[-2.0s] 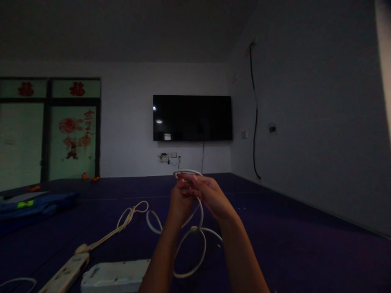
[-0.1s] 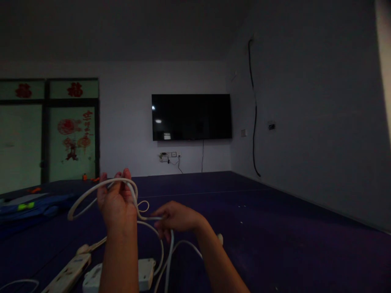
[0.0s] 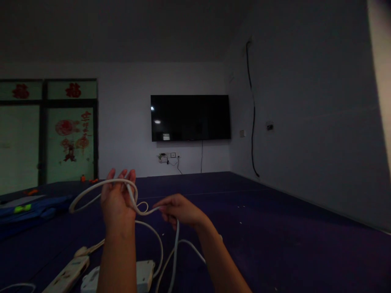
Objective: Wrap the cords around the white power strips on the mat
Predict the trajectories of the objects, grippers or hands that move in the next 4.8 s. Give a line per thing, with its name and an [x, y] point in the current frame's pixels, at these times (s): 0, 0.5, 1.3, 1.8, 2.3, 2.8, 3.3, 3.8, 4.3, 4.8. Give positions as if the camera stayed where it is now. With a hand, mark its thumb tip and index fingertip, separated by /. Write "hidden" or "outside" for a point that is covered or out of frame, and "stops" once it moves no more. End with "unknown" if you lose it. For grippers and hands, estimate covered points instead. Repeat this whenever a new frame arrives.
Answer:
white power cord with plug: [142, 213] [179, 191] [174, 197] [163, 208] [165, 195] [181, 192] [181, 193] [183, 193] [175, 195] [167, 203]
left hand: [125, 176]/[117, 171] [161, 173]/[159, 165] [162, 169]/[156, 158] [132, 169]/[147, 158] [167, 174]/[155, 165] [181, 188]/[182, 190] [188, 197]/[185, 197] [182, 194]/[185, 195] [154, 178]/[153, 178] [155, 175]/[156, 177]
right hand: [157, 211]/[151, 212] [209, 167]/[205, 165] [196, 171]/[187, 169] [171, 195]/[163, 193] [165, 199]/[160, 205] [170, 185]/[170, 192] [180, 179]/[177, 191] [190, 182]/[188, 178] [203, 179]/[200, 172] [196, 184]/[192, 177]

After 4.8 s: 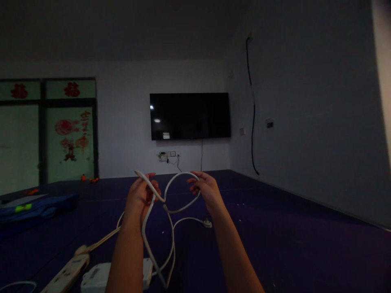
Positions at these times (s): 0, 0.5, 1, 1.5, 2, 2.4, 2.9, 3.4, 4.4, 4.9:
white power cord with plug: [165, 202] [156, 214] [152, 215] [150, 216] [182, 197] [185, 185] [203, 178] [214, 192] [180, 261] [178, 217]
left hand: [153, 173]/[154, 175] [151, 175]/[154, 175] [144, 173]/[148, 173] [122, 174]/[125, 173] [187, 208]/[186, 192] [183, 198]/[185, 196] [170, 188]/[168, 194] [155, 183]/[154, 195] [156, 174]/[156, 184] [161, 171]/[164, 181]
right hand: [194, 182]/[190, 175] [177, 224]/[170, 204] [152, 237]/[149, 234] [146, 239]/[146, 236] [179, 175]/[175, 183] [203, 163]/[200, 168] [281, 157]/[277, 166] [346, 182]/[345, 183] [209, 168]/[206, 176] [162, 196]/[162, 205]

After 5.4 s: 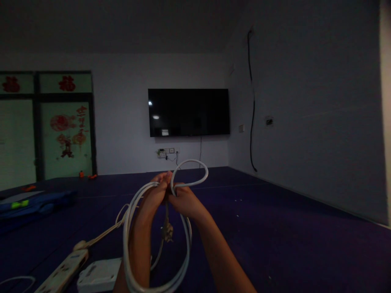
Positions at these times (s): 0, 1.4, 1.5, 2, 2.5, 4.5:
white power strip: [107, 273] [148, 263] [148, 263] [152, 262] [156, 262] [136, 275]
white power cord with plug: [171, 208] [187, 204] [189, 205] [192, 205] [184, 206] [179, 215]
left hand: [172, 173]/[172, 178] [177, 181]/[172, 186] [179, 187]/[176, 184] [184, 183]/[184, 180] [171, 174]/[163, 166] [176, 181]/[183, 180]
right hand: [167, 197]/[163, 202] [184, 172]/[182, 171] [189, 167]/[186, 170] [188, 190]/[188, 191] [191, 195]/[185, 196] [194, 186]/[189, 167]

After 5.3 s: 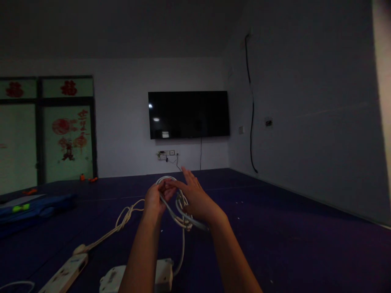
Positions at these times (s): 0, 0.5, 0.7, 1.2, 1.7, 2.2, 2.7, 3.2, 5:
white power strip: [136, 277] [136, 276] [136, 275] [134, 275] [124, 278] [140, 278] stops
white power cord with plug: [178, 208] [170, 203] [170, 206] [185, 207] [197, 204] [206, 206] [205, 209] [206, 222] [206, 218]
right hand: [187, 209]/[168, 181] [175, 215]/[173, 204] [174, 209]/[179, 217] [189, 173]/[184, 186] [221, 158]/[207, 162] [221, 157]/[208, 161] [207, 157]/[196, 165] [195, 161]/[189, 170] unknown

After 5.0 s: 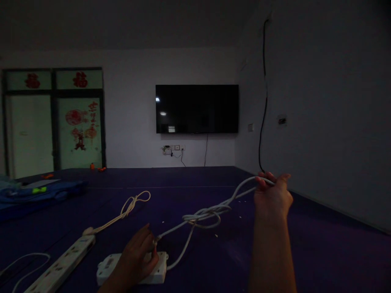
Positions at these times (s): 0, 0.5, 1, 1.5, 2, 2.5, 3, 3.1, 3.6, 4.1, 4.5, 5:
white power strip: [131, 268] [131, 268] [130, 267] [128, 271] [100, 271] [78, 274] [77, 273] [75, 274] [79, 269] [89, 264] stops
white power cord with plug: [206, 214] [207, 216] [208, 229] [207, 233] [174, 227] [148, 222] [144, 219] [143, 215] [142, 209] stops
left hand: [152, 248]/[158, 244] [149, 251]/[157, 245] [155, 251]/[165, 242] [154, 292]/[162, 243] [133, 246]/[125, 234] [109, 243]/[98, 241] [112, 244]/[110, 234] [109, 245]/[110, 234] [108, 242]/[114, 234] [165, 256]/[174, 240] [176, 287]/[195, 256] outside/[197, 261]

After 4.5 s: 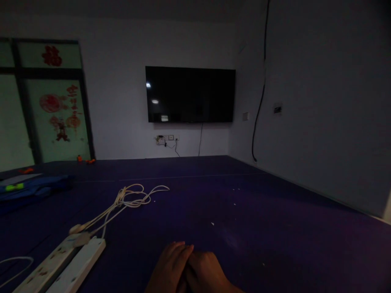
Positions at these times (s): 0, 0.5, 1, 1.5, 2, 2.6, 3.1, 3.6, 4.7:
left hand: [174, 277]/[193, 246] [180, 285]/[195, 251] [181, 280]/[196, 254] outside/[196, 256] [188, 290]/[196, 255] [187, 285]/[196, 256] [185, 285]/[196, 255] [187, 288]/[196, 256] [186, 285]/[195, 256]
right hand: [187, 271]/[179, 264] [189, 278]/[181, 276] [188, 278]/[185, 282] [189, 281]/[182, 287] [190, 279]/[181, 284] [189, 279]/[184, 283] stops

